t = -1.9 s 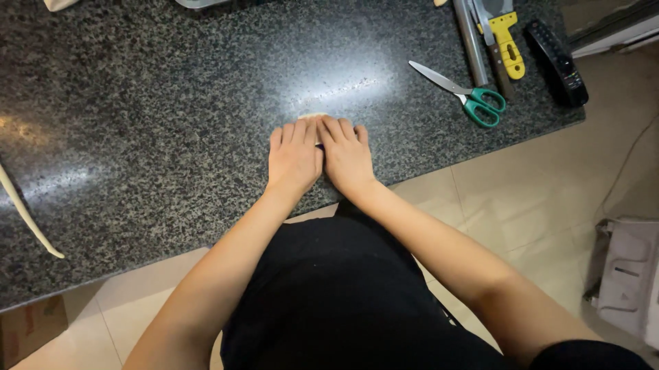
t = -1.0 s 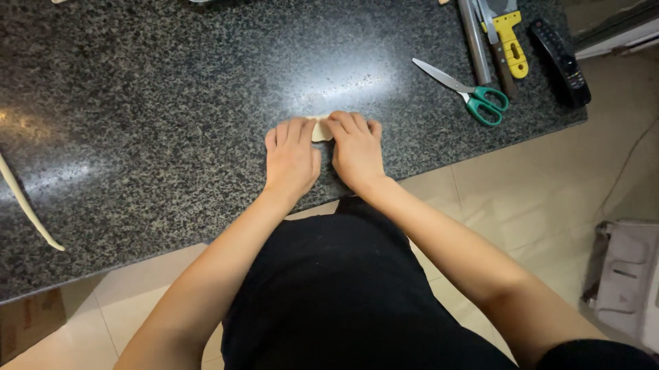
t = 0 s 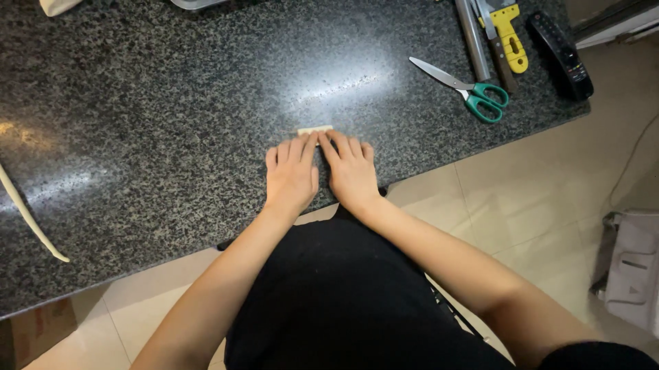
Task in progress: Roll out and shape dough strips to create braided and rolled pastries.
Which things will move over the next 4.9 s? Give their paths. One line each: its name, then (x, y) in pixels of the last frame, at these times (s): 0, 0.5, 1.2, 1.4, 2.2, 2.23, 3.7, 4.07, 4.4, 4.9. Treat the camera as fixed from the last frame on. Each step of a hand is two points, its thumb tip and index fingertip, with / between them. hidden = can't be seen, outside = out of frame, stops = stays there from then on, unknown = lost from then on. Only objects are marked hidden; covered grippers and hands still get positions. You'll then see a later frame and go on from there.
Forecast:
thin dough strip: (315, 131) (318, 136) (320, 129) (315, 130) hidden hidden (335, 131) (327, 115) (320, 100) (308, 76)
left hand: (314, 168)/(313, 132) (309, 164)/(309, 128) (310, 172)/(311, 133) (310, 173)/(313, 136) (345, 191)/(316, 145) (345, 184)/(315, 139) (345, 151)/(328, 107) (354, 145)/(327, 103) (344, 98)/(318, 54) (326, 66)/(311, 34)
right hand: (334, 163)/(323, 134) (339, 155)/(325, 131) (335, 164)/(322, 134) (334, 167)/(322, 139) (324, 181)/(323, 145) (323, 174)/(323, 138) (338, 155)/(332, 122) (339, 141)/(343, 108) (330, 92)/(344, 54) (345, 56)/(346, 36)

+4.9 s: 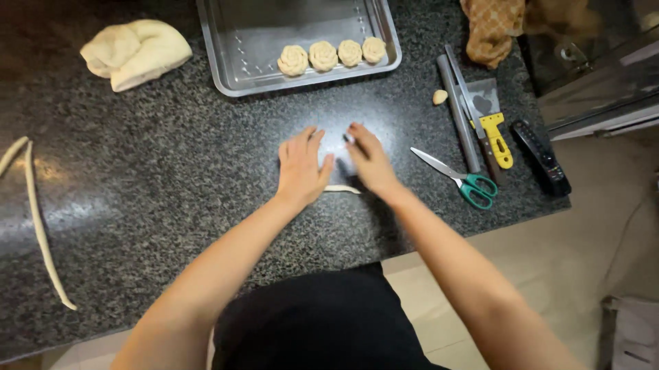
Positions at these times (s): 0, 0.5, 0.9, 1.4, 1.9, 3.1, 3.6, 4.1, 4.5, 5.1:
thin dough strip: (334, 188) (334, 188) (334, 188) (334, 188) (334, 188) (334, 188) (334, 188) (309, 180) (310, 203) (294, 225)
left hand: (331, 158)/(320, 131) (270, 65)/(270, 62) (280, 55)/(273, 67) (287, 55)/(281, 58) (288, 60)/(282, 60) (299, 62)/(298, 39) (302, 82)/(298, 49) (297, 196)/(297, 174) (295, 199)/(296, 192) (270, 227)/(271, 216)
right hand: (349, 147)/(350, 131) (356, 144)/(357, 131) (355, 145)/(357, 134) (353, 144)/(355, 132) (353, 144)/(356, 132) (353, 143)/(355, 132) (353, 144)/(355, 133) (355, 138)/(356, 126) (328, 193)/(336, 173) (331, 210)/(322, 202)

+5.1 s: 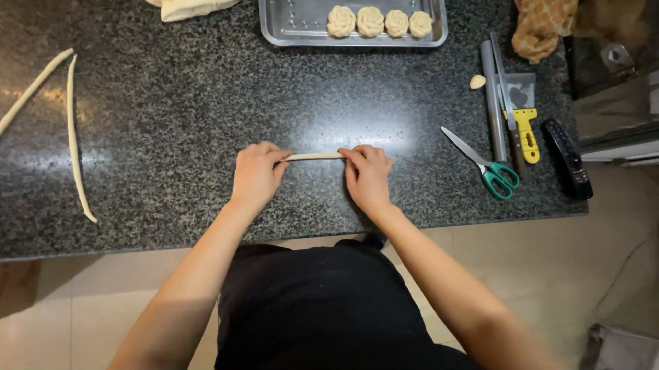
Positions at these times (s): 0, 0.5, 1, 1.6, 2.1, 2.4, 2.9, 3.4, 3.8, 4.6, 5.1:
thin dough strip: (314, 156) (319, 152) (323, 151) (327, 150) (328, 153) (327, 165) (324, 186) (324, 150) (323, 189) (327, 188) (334, 183)
left hand: (287, 165)/(290, 155) (319, 103)/(311, 90) (334, 199)/(313, 161) (341, 112)/(316, 74) (341, 126)/(323, 88) (337, 150)/(316, 111) (320, 194)/(297, 160) (322, 117)/(299, 81) (323, 197)/(316, 164) (318, 193)/(311, 162) (319, 192)/(320, 163)
right hand: (348, 163)/(341, 153) (325, 103)/(327, 82) (322, 187)/(334, 158) (327, 103)/(346, 76) (328, 116)/(336, 88) (323, 139)/(337, 108) (336, 191)/(345, 160) (325, 114)/(350, 81) (337, 191)/(335, 167) (338, 191)/(344, 165) (344, 190)/(353, 159)

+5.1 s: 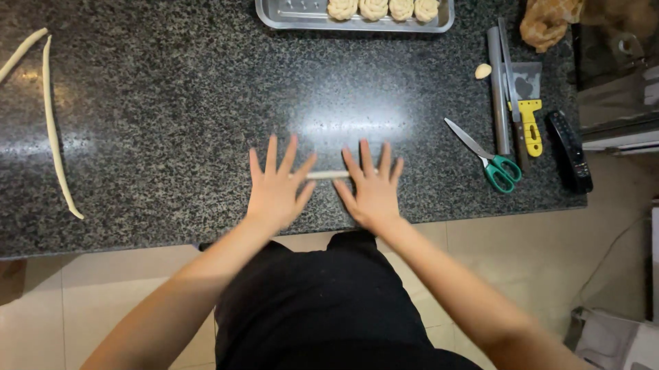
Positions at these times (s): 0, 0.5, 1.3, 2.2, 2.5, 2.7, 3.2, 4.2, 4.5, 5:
thin dough strip: (327, 175) (326, 140) (331, 149) (330, 198) (328, 189) (315, 157) (309, 151) (319, 167) (317, 161) (321, 152)
left hand: (312, 185)/(313, 154) (304, 118)/(286, 85) (286, 121)/(259, 86) (280, 209)/(277, 196) (267, 186)/(262, 184) (236, 159)/(230, 157) (238, 159)/(235, 155) (314, 143)/(291, 108) (311, 136)/(279, 96) (291, 118)/(248, 82)
right hand: (338, 182)/(347, 150) (347, 117)/(375, 87) (375, 128)/(403, 101) (380, 199)/(386, 194) (392, 184)/(394, 182) (392, 156)/(391, 153) (373, 148)/(373, 145) (319, 141)/(346, 112) (317, 141)/(349, 106) (346, 120)/(387, 89)

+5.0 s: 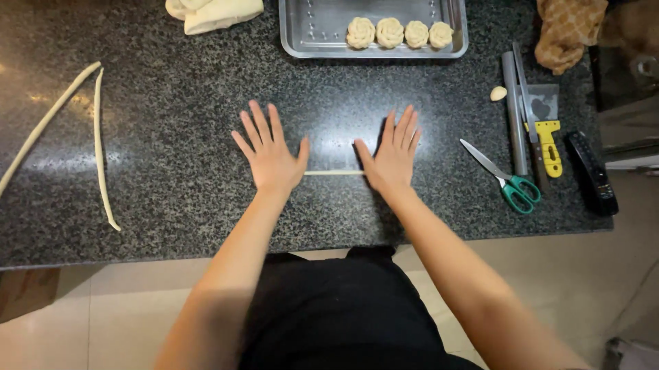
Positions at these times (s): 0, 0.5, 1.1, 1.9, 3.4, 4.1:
thin dough strip: (334, 173) (334, 174) (338, 185) (345, 180) (343, 208) (265, 167)
left hand: (305, 140)/(266, 107) (285, 140)/(241, 109) (275, 144)/(233, 119) (272, 140)/(231, 109) (264, 214)/(262, 197) (211, 232)/(205, 228)
right hand: (357, 143)/(396, 113) (380, 137)/(416, 114) (406, 146)/(441, 129) (425, 143)/(457, 126) (423, 205)/(422, 191) (339, 124)/(341, 122)

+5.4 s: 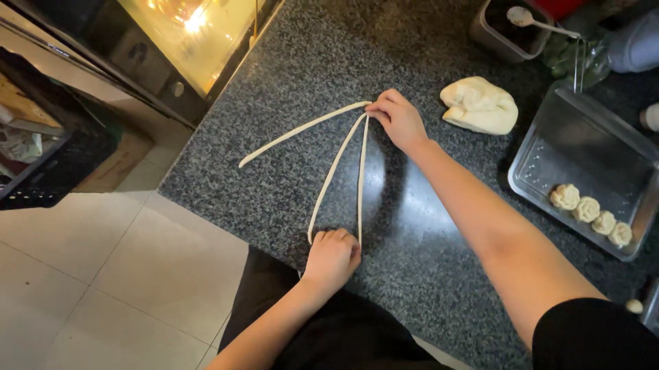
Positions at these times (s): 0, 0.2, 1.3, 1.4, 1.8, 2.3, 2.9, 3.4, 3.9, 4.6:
thin dough strip: (361, 180) (360, 179) (368, 158) (375, 155) (368, 155) stops
long dough strip: (331, 175) (331, 175) (341, 160) (342, 157) (338, 161) stops
long dough strip: (301, 128) (301, 128) (316, 123) (317, 123) (313, 126) (315, 124) (315, 124) (315, 124) (316, 129) (292, 126)
left hand: (356, 250)/(354, 252) (356, 250)/(352, 254) (369, 240)/(366, 240) (371, 243)/(369, 244) (368, 242)/(367, 237) (365, 253)/(369, 245) (262, 135)/(257, 116) (275, 151)/(265, 128) (272, 151)/(265, 142) (226, 165)/(226, 156)
right hand: (370, 113)/(369, 107) (371, 113)/(373, 110) (376, 73)/(377, 72) (379, 67)/(380, 66) (374, 76)/(377, 75) (399, 84)/(396, 72) (380, 161)/(382, 150) (379, 95)/(381, 82) (374, 82)/(377, 84) (366, 80)/(372, 82)

